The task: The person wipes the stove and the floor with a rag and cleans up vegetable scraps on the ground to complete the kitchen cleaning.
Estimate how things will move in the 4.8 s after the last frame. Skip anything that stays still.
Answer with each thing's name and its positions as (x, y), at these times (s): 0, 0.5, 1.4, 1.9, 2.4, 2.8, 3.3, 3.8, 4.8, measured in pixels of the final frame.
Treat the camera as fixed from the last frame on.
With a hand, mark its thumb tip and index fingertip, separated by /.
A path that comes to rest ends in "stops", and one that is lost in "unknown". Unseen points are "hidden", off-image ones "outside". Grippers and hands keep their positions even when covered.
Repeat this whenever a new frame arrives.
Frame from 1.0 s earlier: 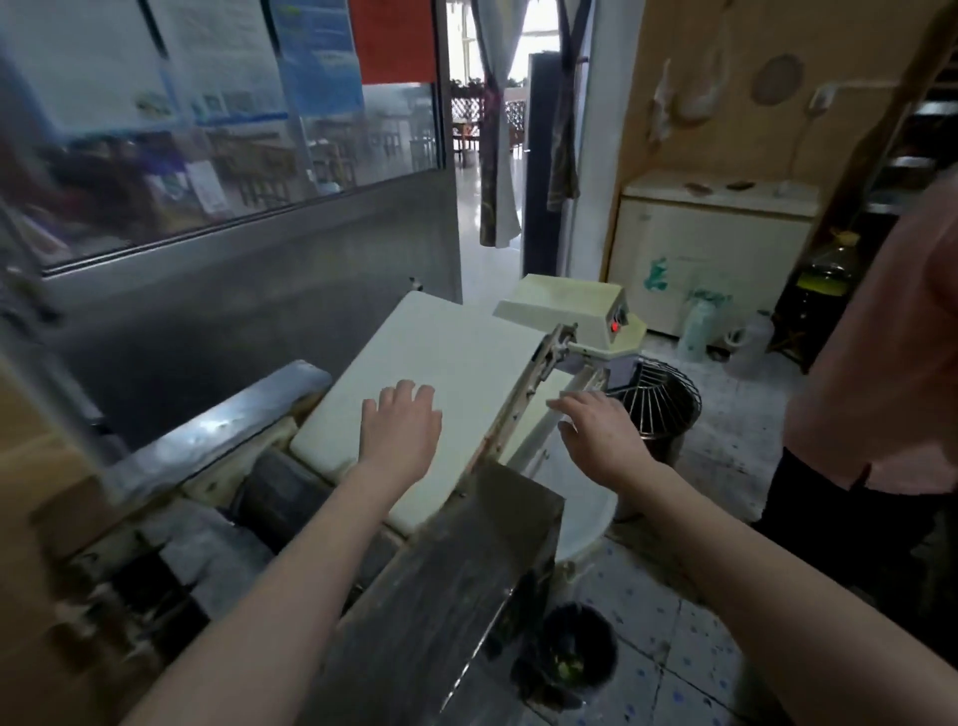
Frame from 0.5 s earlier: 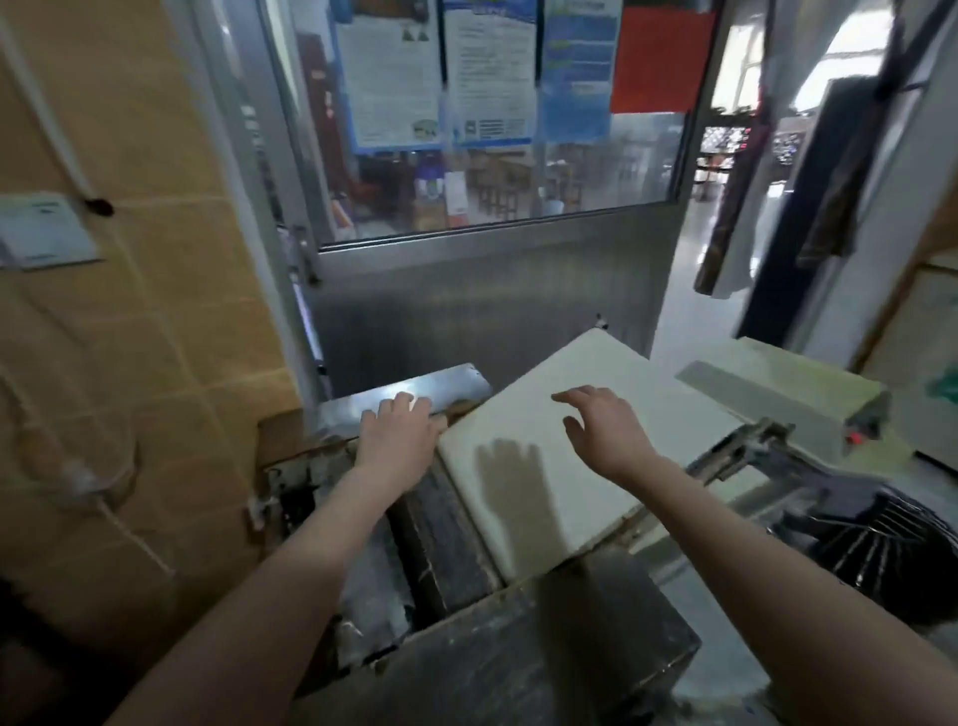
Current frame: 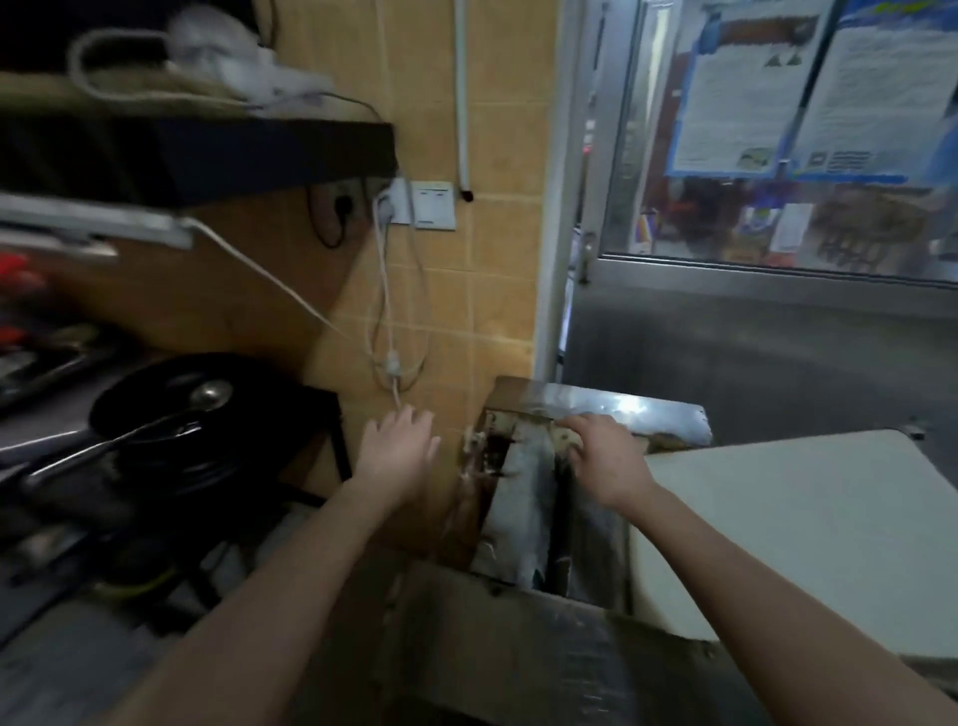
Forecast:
left hand: (436, 431)/(428, 419) (110, 501)/(102, 481) outside outside outside outside outside outside outside
right hand: (571, 443)/(556, 419) (303, 456)/(293, 444) outside outside outside outside outside outside outside

